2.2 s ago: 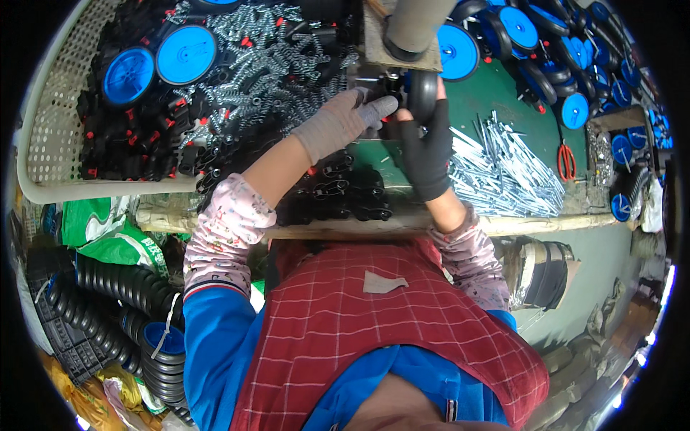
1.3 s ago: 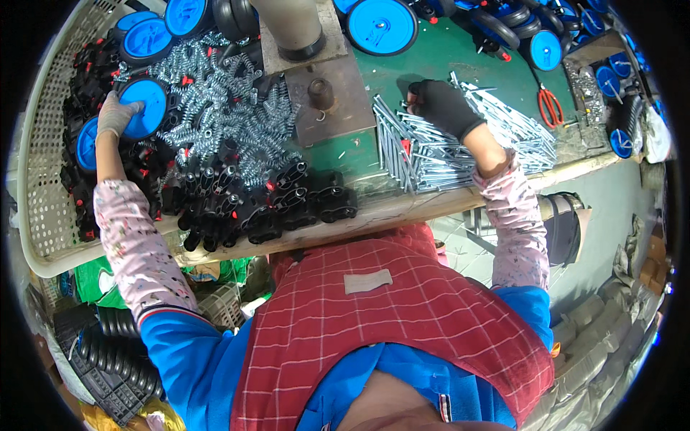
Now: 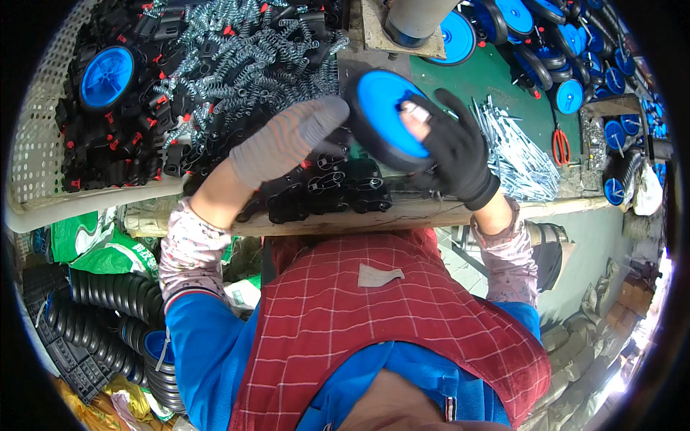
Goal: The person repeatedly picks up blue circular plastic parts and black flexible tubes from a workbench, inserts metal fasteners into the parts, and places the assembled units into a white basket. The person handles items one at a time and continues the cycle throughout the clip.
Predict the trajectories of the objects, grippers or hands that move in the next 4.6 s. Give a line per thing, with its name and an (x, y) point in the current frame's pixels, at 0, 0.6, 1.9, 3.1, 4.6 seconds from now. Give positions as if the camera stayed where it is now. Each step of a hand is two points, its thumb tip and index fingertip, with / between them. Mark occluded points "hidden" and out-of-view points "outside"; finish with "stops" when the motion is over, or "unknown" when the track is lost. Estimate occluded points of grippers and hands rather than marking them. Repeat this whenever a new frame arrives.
blue wheel with black tire: (389, 119) (460, 92) hidden hidden hidden
blue wheel with black tire: (107, 78) (107, 78) (131, 73) (208, 57) (443, 94)
metal axle pin: hidden hidden hidden (383, 99) (434, 100)
left hand: (342, 116)/(356, 117) (391, 98)/(377, 98) (136, 93)/(117, 86) (232, 81)/(213, 62) (325, 122)/(313, 102)
right hand: (404, 163)/(404, 112) (464, 104)/(458, 100) (528, 60)/(518, 51) (399, 110)/(397, 95) (472, 109)/(459, 87)

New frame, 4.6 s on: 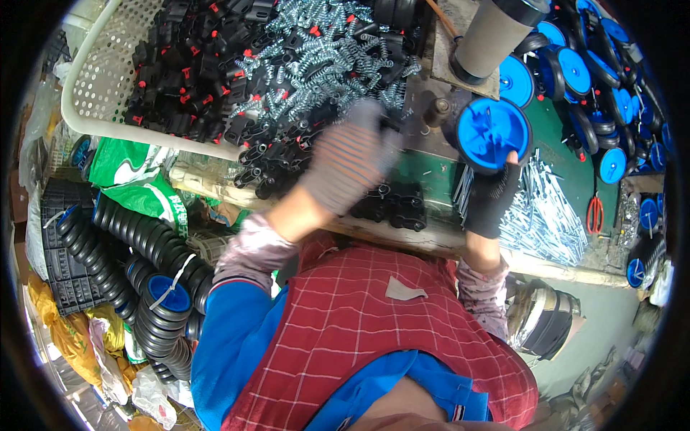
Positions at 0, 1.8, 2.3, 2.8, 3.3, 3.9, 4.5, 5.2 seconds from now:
blue wheel with black tire: hidden outside (285, 45) (405, 141) (441, 141) (501, 131) (484, 121) (561, 90)
metal axle pin: hidden hidden (509, 154) (434, 144) (460, 128) (483, 114) (468, 110) hidden
left hand: (384, 134)/(377, 113) outside (306, 75)/(300, 59) (391, 126)/(390, 110) (414, 126)/(432, 136) (452, 126)/(438, 127) (457, 117)/(445, 124) (311, 96)/(305, 71)
right hand: (517, 155)/(510, 133) (575, 106)/(566, 91) (509, 161)/(517, 160) (455, 155)/(459, 149) (438, 191)/(443, 130) (511, 146)/(509, 142) (483, 131)/(495, 124) (560, 101)/(559, 97)

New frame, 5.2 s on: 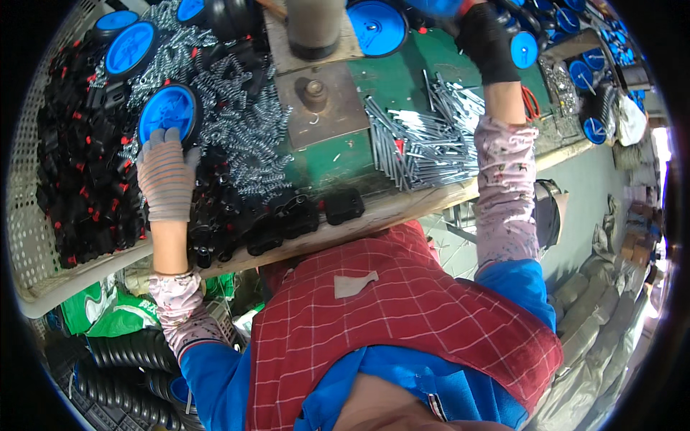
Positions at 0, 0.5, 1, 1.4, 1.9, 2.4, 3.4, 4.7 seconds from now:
blue wheel with black tire: (169, 116) (304, 142) (326, 146) (394, 110) (392, 75) (351, 82) hidden hidden
blue wheel with black tire: (130, 48) (130, 48) (130, 48) (130, 48) (130, 48) (130, 48) (301, 145) (395, 96)
black plastic bracket with red tab: (343, 206) (343, 206) (343, 206) (345, 204) (317, 88) (319, 92) hidden hidden
metal axle pin: hidden (403, 73) (391, 105) (378, 137) (357, 69) (298, 83) hidden hidden
metal axle pin: hidden hidden hidden hidden hidden hidden (432, 82) (386, 103)
left hand: (194, 149)/(176, 130) (267, 136)/(251, 123) (301, 131)/(309, 120) (343, 223)/(335, 187) (329, 94)/(327, 99) (297, 104)/(290, 98) (264, 138)/(266, 119) (320, 193)/(310, 158)
right hand: (439, 17)/(436, 13) (405, 82)/(413, 79) (337, 178)/(310, 131) (412, 117)/(414, 101) (401, 84)/(400, 75) (340, 105)/(369, 54) (433, 84)/(434, 83) (419, 102)/(411, 98)

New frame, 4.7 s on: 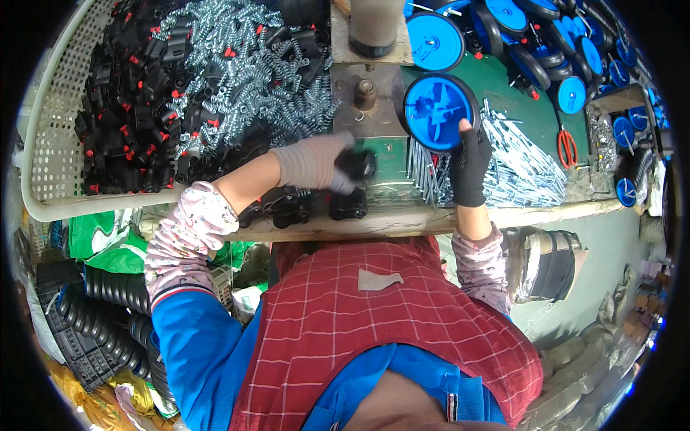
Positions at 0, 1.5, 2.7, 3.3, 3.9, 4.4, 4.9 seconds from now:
blue wheel with black tire: hidden outside (355, 137) (403, 139) (437, 89) (397, 83) hidden
black plastic bracket with red tab: (347, 204) (347, 204) (347, 204) (352, 202) (366, 85) (376, 95) hidden
metal axle pin: hidden hidden (391, 131) (393, 180) (398, 81) (355, 82) hidden
left hand: (350, 187)/(348, 152) outside (344, 143)/(351, 127) (358, 219)/(361, 185) (382, 95)/(371, 100) (327, 92)/(328, 86) (279, 3)/outside
right hand: (461, 122)/(455, 117) (525, 57)/(515, 45) (411, 117)/(408, 103) (425, 168)/(433, 130) (435, 100)/(443, 89) (397, 109)/(428, 70) (565, 73)/(553, 61)

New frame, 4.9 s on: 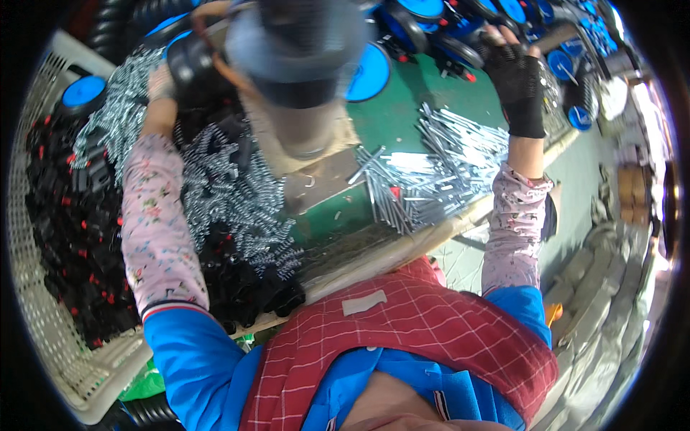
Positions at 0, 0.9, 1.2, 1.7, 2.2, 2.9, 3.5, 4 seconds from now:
blue wheel with black tire: (185, 56) (321, 248) (311, 277) (336, 277) (421, 190) (402, 127) (368, 135) (356, 133)
black plastic bracket with red tab: hidden hidden hidden hidden hidden (302, 191) (309, 156) (328, 159)
metal axle pin: hidden (359, 207) (363, 209) (367, 211) (371, 213) (391, 128) (334, 138) (308, 164)
left hand: (180, 74)/(175, 67) (291, 242)/(290, 220) (300, 253)/(304, 229) (276, 302)/(281, 273) (203, 270)/(182, 237) (317, 222)/(296, 189) (329, 155)/(322, 161) (177, 83)/(160, 75)
right hand: (501, 51)/(484, 40) (357, 213)/(339, 196) (373, 305)/(316, 239) (374, 264)/(352, 253) (398, 209)/(401, 168) (415, 142)/(413, 139) (361, 154)/(369, 123) (358, 142)/(373, 105)

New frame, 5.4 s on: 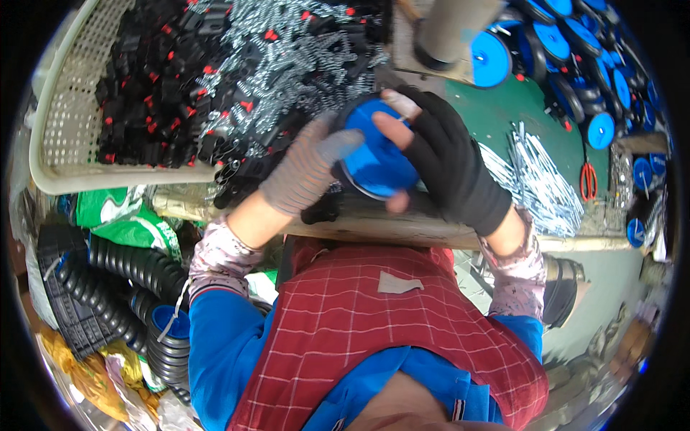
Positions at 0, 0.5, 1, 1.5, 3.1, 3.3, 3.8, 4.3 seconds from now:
blue wheel with black tire: (377, 149) (449, 145) (479, 113) (476, 104) hidden hidden hidden hidden
blue wheel with black tire: outside outside outside outside (390, 149) (378, 153) (395, 139) (489, 120)
black plastic bracket with red tab: hidden (281, 148) (413, 98) (413, 95) hidden hidden hidden hidden
black plastic bracket with red tab: hidden hidden hidden hidden hidden hidden (314, 190) (384, 119)
metal axle pin: hidden (425, 182) (456, 98) (440, 93) hidden hidden hidden hidden
metal axle pin: hidden hidden hidden hidden (445, 148) (415, 143) (379, 169) (474, 114)
left hand: (358, 128)/(370, 112) (283, 162)/(275, 132) (414, 121)/(408, 112) (417, 105)/(412, 113) (336, 122)/(355, 118) (342, 126)/(360, 123) (313, 199)/(316, 164) (382, 149)/(375, 120)
right hand: (390, 194)/(382, 128) (466, 172)/(475, 147) (491, 128)/(490, 118) (455, 125)/(486, 101) (469, 143)/(473, 123) (407, 145)/(403, 116) (412, 177)/(416, 125) (491, 146)/(494, 139)

